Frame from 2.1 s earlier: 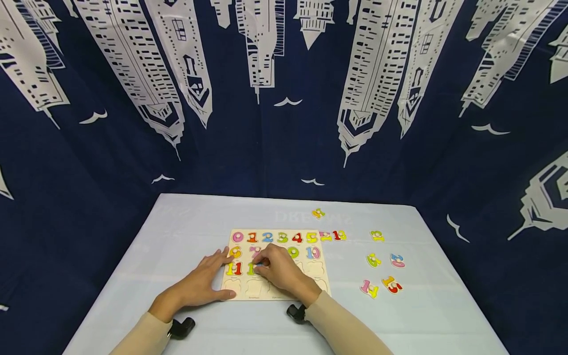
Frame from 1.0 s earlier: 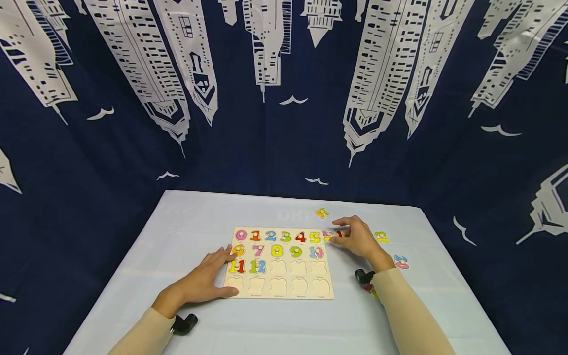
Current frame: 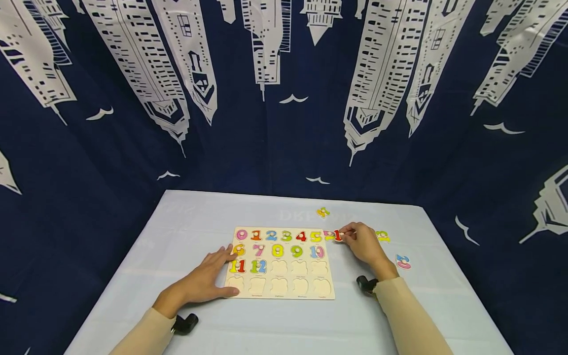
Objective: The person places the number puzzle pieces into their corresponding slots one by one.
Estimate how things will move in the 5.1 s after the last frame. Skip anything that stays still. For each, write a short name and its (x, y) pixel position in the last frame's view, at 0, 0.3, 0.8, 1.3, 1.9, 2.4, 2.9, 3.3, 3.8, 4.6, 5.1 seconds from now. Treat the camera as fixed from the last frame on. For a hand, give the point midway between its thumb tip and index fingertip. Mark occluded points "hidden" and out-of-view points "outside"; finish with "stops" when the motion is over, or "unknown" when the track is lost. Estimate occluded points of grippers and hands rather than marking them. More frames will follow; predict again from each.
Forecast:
red and yellow number 13 piece: (341, 236) (325, 244) (290, 263) (277, 267) stops
pink and yellow number 14 piece: (374, 290) (374, 290) (374, 290) (374, 290) (374, 290) (374, 290) (374, 290) (373, 288) (365, 287) (315, 270) (299, 268)
right hand: (348, 236) (333, 245) (298, 264) (284, 267) (286, 267) (322, 268) (371, 289) (380, 292) (372, 288) (324, 272) (308, 269)

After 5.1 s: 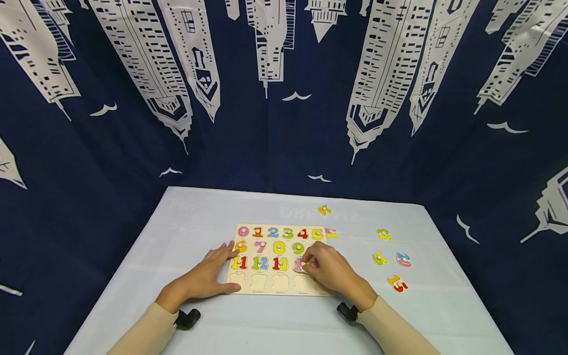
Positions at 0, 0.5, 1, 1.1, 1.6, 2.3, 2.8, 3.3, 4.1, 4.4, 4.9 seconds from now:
yellow and red number 15 piece: (398, 284) (398, 284) (398, 284) (398, 284) (398, 284) (398, 284) (397, 283) (385, 279) (302, 272) (310, 267) (321, 266)
right hand: (310, 266) (308, 265) (308, 265) (308, 265) (330, 267) (396, 279) (403, 285) (391, 279) (309, 273) (317, 268) (330, 266)

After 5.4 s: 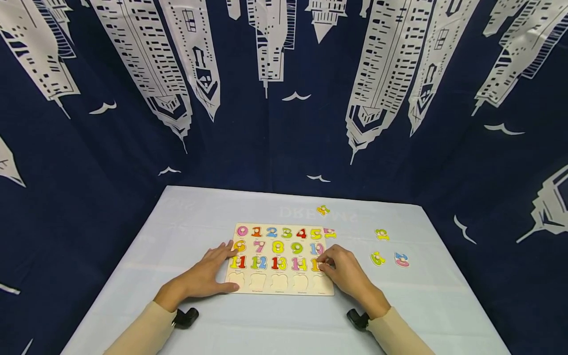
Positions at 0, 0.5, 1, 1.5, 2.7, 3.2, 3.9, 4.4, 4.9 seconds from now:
green and orange-yellow number 16 piece: (323, 210) (323, 210) (323, 210) (323, 210) (321, 213) (329, 217) (315, 234) (280, 251) (247, 273)
right hand: (325, 266) (326, 265) (338, 261) (366, 249) (327, 212) (337, 216) (317, 234) (284, 253) (253, 273)

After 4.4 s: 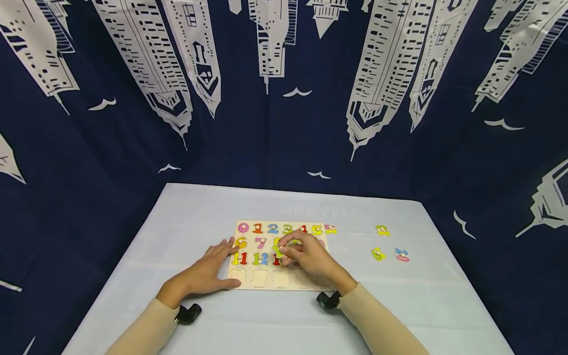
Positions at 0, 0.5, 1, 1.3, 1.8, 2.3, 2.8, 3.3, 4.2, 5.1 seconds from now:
green and orange-yellow number 16 piece: (281, 248) (249, 270) (240, 275) stops
yellow and pink number 17 piece: (330, 229) (330, 229) (330, 229) (330, 229) (330, 229) (330, 229) (330, 229) (331, 230) (333, 231) (281, 262)
right hand: (286, 249) (255, 270) (244, 277) (244, 278) (271, 268) (319, 242) (336, 225) (337, 229) (339, 229) (287, 262)

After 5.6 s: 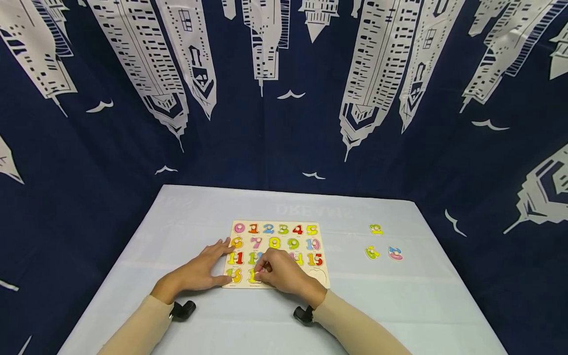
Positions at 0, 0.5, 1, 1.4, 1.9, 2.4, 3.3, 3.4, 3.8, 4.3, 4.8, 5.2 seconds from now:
yellow and green number 18 piece: (376, 230) (376, 230) (376, 230) (376, 230) (376, 230) (371, 231) (346, 231) (340, 233) (316, 242) (283, 271) (277, 277) (276, 277)
right hand: (262, 275) (260, 276) (288, 259) (338, 234) (377, 227) (378, 231) (352, 231) (347, 232) (323, 243) (289, 270) (283, 276) (281, 276)

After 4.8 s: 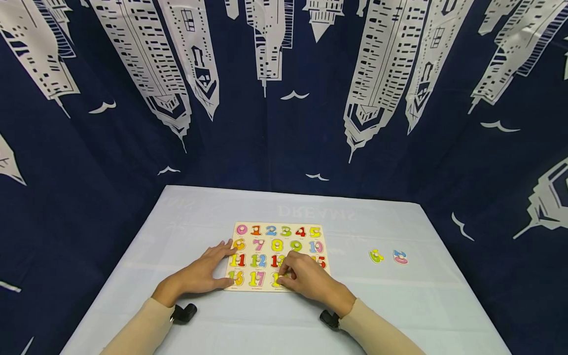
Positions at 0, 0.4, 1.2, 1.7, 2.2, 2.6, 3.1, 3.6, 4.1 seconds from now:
yellow and green number 19 piece: (376, 255) (376, 255) (376, 255) (376, 255) (377, 255) (373, 253) (366, 253) (348, 258) (317, 274)
right hand: (285, 279) (283, 279) (330, 258) (379, 250) (383, 258) (377, 255) (372, 253) (354, 258) (323, 273)

